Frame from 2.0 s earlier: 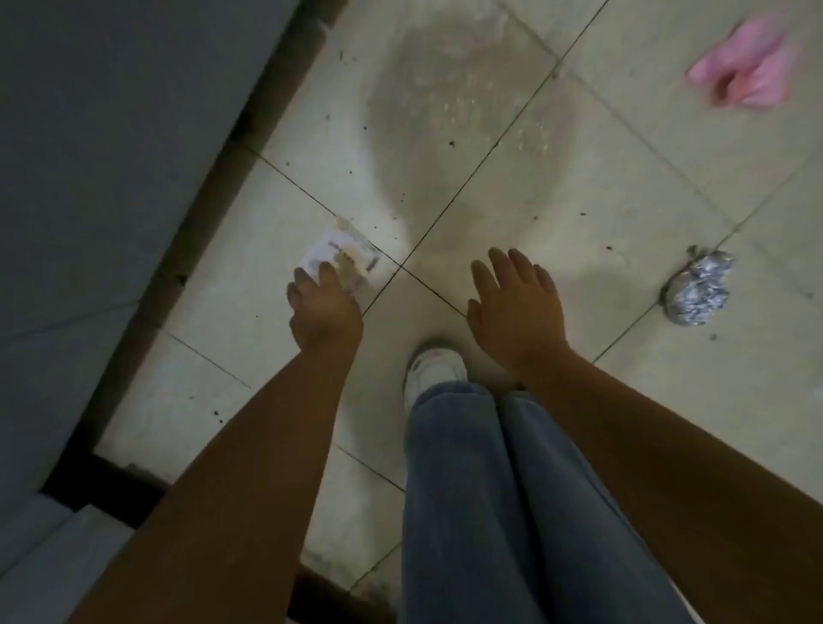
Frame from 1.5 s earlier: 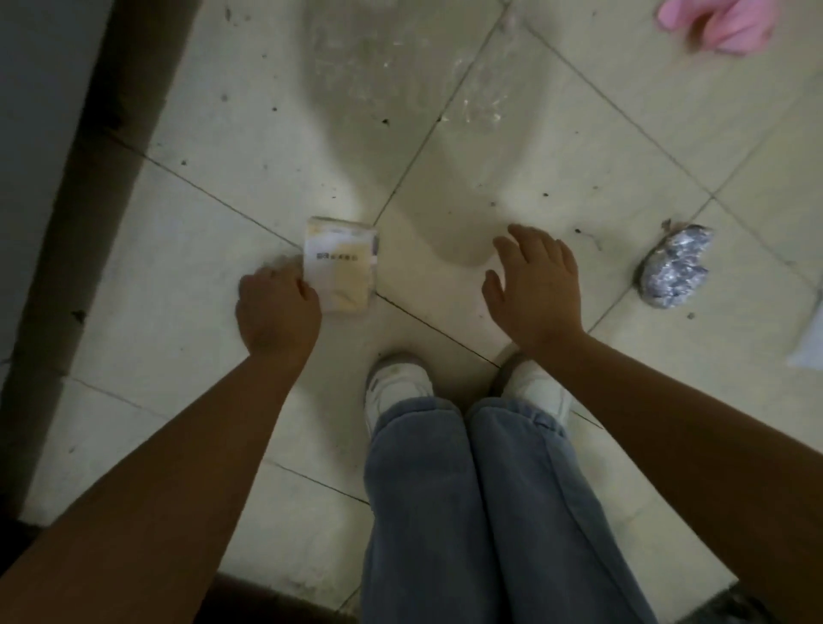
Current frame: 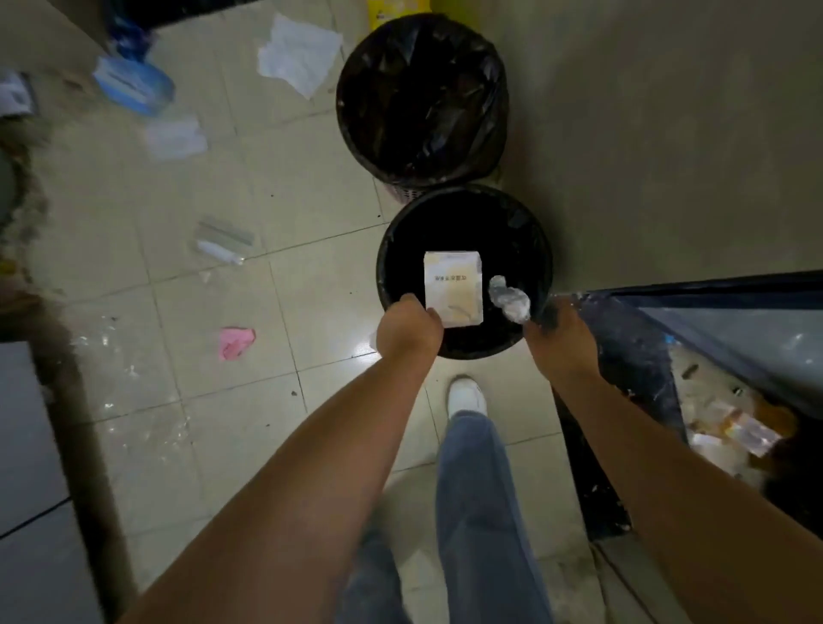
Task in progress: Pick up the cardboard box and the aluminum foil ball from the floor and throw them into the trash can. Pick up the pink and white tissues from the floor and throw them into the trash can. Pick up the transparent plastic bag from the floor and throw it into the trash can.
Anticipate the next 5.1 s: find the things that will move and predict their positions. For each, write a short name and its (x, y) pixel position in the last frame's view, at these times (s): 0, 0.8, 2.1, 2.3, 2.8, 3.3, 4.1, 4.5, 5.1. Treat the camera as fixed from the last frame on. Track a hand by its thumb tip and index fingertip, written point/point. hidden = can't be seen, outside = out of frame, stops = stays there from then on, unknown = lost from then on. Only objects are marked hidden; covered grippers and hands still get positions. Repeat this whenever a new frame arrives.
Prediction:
small white and yellow cardboard box: (453, 288) (433, 270) (433, 270) (433, 270) (433, 270) hidden hidden hidden hidden
pink tissue: (235, 342) (235, 342) (318, 317) (317, 320) (325, 268) (423, 238) hidden hidden hidden
folded white tissue: (397, 352) (397, 352) (409, 328) (389, 330) (385, 305) (481, 282) hidden hidden hidden
left hand: (423, 307)/(413, 309) (163, 366)/(153, 351) (298, 319)/(309, 314) (294, 320)/(308, 312) (295, 259)/(308, 248) (431, 260)/(421, 246) (75, 324)/(60, 323) (56, 376)/(36, 381) (149, 372)/(145, 382)
right hand: (526, 325)/(545, 311) (290, 339)/(308, 313) (383, 343)/(405, 336) (372, 341)/(376, 340) (395, 309)/(391, 293) (476, 291)/(483, 283) (166, 236)/(159, 197) (112, 275)/(117, 248) (212, 268)/(220, 252)

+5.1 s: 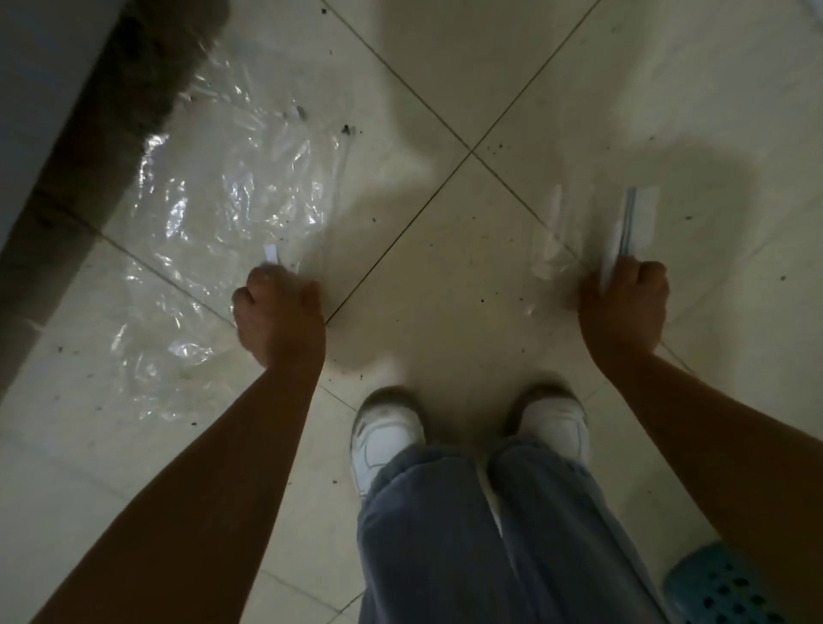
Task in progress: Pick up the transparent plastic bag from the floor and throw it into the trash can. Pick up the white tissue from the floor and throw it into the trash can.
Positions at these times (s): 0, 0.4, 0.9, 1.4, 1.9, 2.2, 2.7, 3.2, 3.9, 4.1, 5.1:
large transparent plastic bag: (229, 232) (310, 197) hidden hidden outside outside outside stops
small clear zip bag with white label: (604, 242) (586, 252) outside outside outside outside outside hidden hidden hidden hidden
left hand: (298, 286)/(268, 277) (331, 310)/(341, 308) unknown
right hand: (593, 277)/(626, 263) (614, 288)/(612, 265) unknown

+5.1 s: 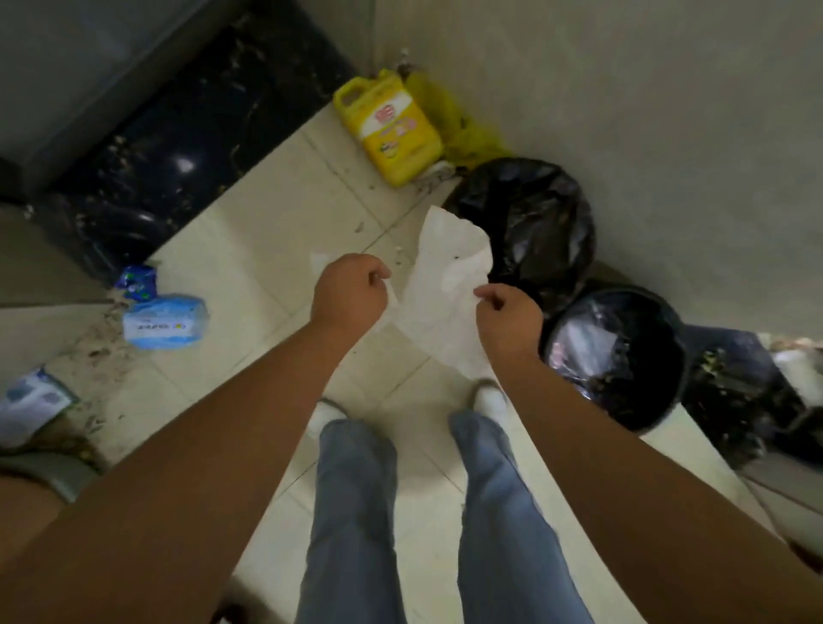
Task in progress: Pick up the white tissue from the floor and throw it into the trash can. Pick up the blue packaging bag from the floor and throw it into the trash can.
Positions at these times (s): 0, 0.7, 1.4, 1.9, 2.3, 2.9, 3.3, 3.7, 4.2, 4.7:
flat rectangular white tissue: (383, 293) (580, 357) (608, 345) stops
large crumpled white tissue: (445, 291) (682, 390) (574, 378) stops
light blue and white packaging bag: (165, 322) (165, 322) (165, 322) (165, 322) (165, 322) (158, 323) (159, 250) (520, 317) (636, 397) (635, 395)
small dark blue wrapper: (138, 282) (138, 282) (138, 282) (138, 282) (138, 282) (180, 265) (237, 205) (614, 341) (713, 432) hidden
left hand: (365, 275)/(381, 269) (597, 391)/(579, 395) (457, 388)/(437, 342) (97, 411)/(63, 386) (126, 345)/(109, 349) (116, 339)/(125, 340) (52, 246)/(69, 247) (502, 292)/(486, 285) (670, 373)/(649, 362) (758, 414)/(759, 391)
right hand: (493, 303)/(478, 290) (705, 396)/(687, 385) (550, 367)/(543, 332) (158, 308)/(157, 274) (131, 287)/(121, 261) (181, 259)/(166, 229) (237, 213)/(266, 189) (648, 379)/(666, 367) (743, 460)/(745, 469) (781, 488)/(792, 481)

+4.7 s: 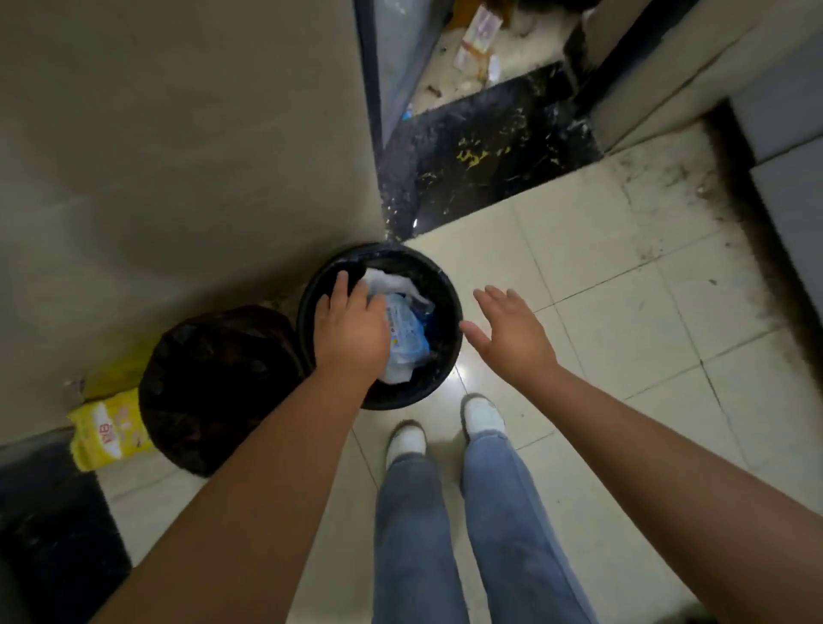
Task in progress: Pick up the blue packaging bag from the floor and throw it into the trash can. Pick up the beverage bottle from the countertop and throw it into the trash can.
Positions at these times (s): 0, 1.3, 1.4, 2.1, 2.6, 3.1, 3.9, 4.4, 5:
red-labeled beverage bottle: hidden hidden hidden hidden hidden hidden hidden (165, 455) (228, 410)

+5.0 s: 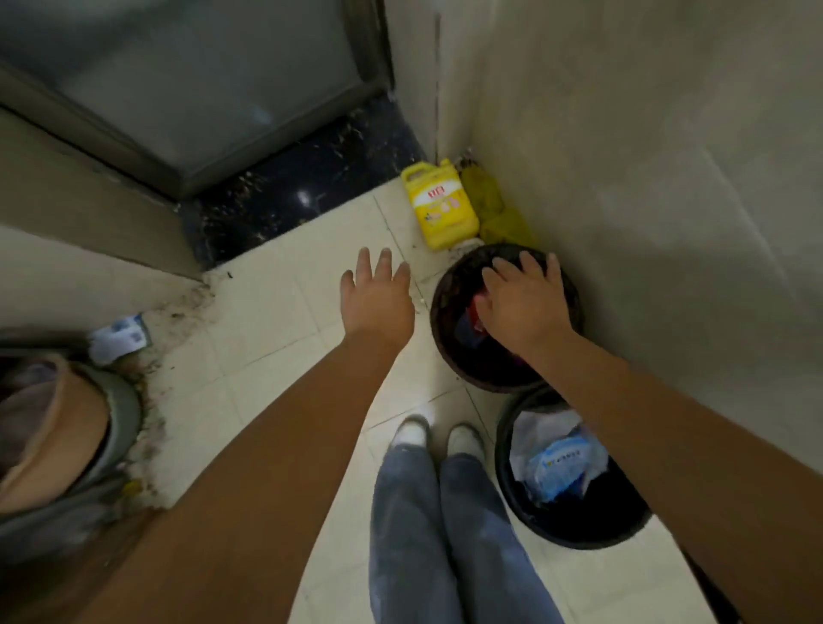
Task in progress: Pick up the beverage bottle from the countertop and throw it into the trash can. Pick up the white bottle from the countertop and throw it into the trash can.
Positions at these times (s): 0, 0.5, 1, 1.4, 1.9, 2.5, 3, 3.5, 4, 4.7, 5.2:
white bottle with orange mark: hidden hidden hidden hidden hidden hidden hidden hidden outside (526, 323) (502, 323)

